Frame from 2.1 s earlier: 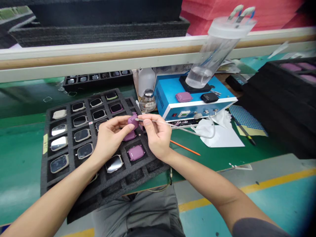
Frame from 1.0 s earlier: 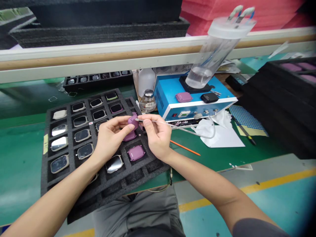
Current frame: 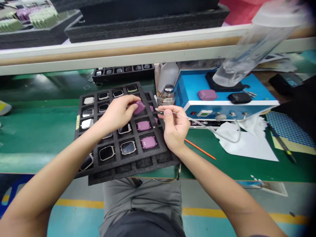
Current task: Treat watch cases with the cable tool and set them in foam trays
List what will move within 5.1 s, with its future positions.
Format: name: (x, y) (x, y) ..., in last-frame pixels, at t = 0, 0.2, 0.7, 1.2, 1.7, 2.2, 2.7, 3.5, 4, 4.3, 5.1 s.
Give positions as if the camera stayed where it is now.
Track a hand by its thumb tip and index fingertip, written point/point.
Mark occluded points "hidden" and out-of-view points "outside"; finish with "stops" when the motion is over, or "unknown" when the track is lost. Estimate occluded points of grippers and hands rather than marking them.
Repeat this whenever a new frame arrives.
purple watch case: (136, 97) (136, 97) (136, 97) (150, 111) (146, 109) (148, 110) stops
left hand: (137, 105)/(143, 102) (139, 106)/(144, 105) (136, 100)/(138, 97) (152, 117)/(150, 109) (148, 112)/(143, 108) (152, 115)/(145, 113) stops

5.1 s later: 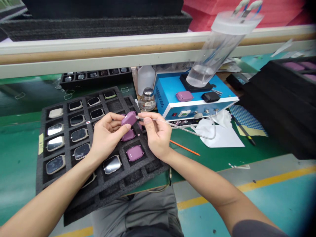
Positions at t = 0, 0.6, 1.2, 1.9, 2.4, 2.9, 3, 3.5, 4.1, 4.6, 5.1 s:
purple watch case: (129, 119) (129, 119) (129, 119) (129, 119) (108, 100) (114, 107) stops
green watch case: (110, 94) (110, 94) (110, 94) (110, 94) (110, 95) (110, 96) (110, 96) (125, 117) (126, 121) stops
left hand: (134, 126)/(126, 122) (134, 126)/(126, 121) (133, 126)/(125, 121) (134, 125)/(126, 121) (113, 105)/(109, 101) unknown

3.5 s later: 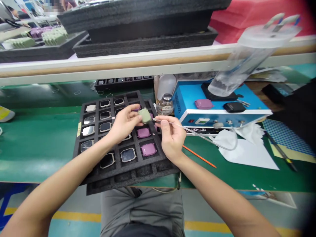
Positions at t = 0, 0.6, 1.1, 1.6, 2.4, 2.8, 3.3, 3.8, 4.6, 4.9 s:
left hand: (144, 116)/(142, 106) (148, 121)/(144, 116) (149, 121)/(145, 116) stops

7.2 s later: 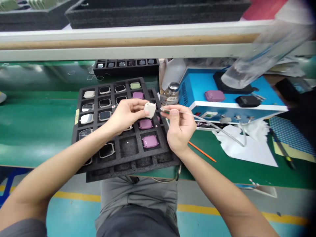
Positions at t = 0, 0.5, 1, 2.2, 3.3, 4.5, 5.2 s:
cable tool with nozzle tip: (179, 113) (173, 113) (172, 113) (172, 113) (174, 111) stops
left hand: (151, 114)/(152, 107) (158, 116)/(152, 108) stops
right hand: (174, 110)/(168, 109) (166, 112)/(162, 108) (166, 112)/(162, 108) (165, 112)/(161, 109) (165, 109)/(161, 107) stops

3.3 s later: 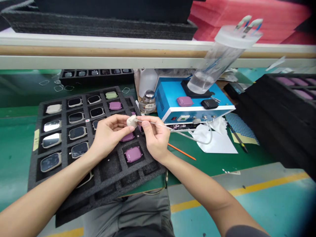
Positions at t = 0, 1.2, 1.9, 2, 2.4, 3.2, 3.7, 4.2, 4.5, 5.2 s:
cable tool with nozzle tip: (153, 123) (154, 123) (154, 123) (154, 123) (154, 123) (153, 130) (153, 130) (154, 126) (151, 128) (151, 128)
cream watch case: (132, 122) (132, 122) (132, 122) (132, 122) (132, 122) (115, 167) (113, 171) stops
cream watch case: hidden hidden hidden hidden hidden hidden (107, 143) (132, 127) (124, 125) (127, 126)
left hand: (137, 128)/(133, 120) (138, 129)/(133, 120) (139, 130)/(132, 120) (139, 130)/(132, 120) (139, 130)/(132, 120) (111, 170)/(121, 165) (105, 143)/(109, 141) (135, 133)/(130, 118) (131, 129)/(125, 120) (134, 130)/(127, 124)
right hand: (144, 123)/(140, 120) (145, 122)/(140, 120) (144, 122)/(140, 120) (144, 122)/(140, 120) (144, 122)/(140, 120) (146, 129)/(142, 126) (146, 128)/(142, 126) (146, 125)/(142, 123) (145, 126)/(141, 124) (144, 127)/(141, 123)

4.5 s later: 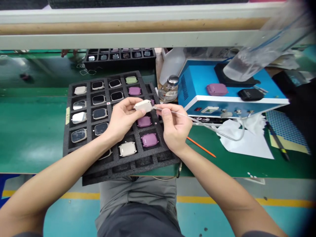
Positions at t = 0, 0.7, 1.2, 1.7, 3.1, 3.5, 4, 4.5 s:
cable tool with nozzle tip: (172, 112) (172, 112) (171, 112) (172, 112) (174, 111) (172, 115) (168, 119) (165, 121)
cream watch case: (143, 107) (146, 108) (147, 108) (146, 108) (147, 107) (146, 111) (143, 117) (143, 118)
left hand: (150, 111)/(144, 103) (152, 113)/(146, 107) (153, 114)/(146, 107) (153, 115)/(146, 107) (155, 115)/(145, 107) (153, 119)/(145, 111) (151, 126)/(144, 117) (151, 126)/(144, 118)
right hand: (165, 110)/(161, 108) (164, 111)/(161, 107) (164, 110)/(160, 107) (164, 111)/(160, 107) (163, 108)/(159, 105) (162, 111)/(159, 109) (159, 115)/(158, 113) (157, 117)/(158, 115)

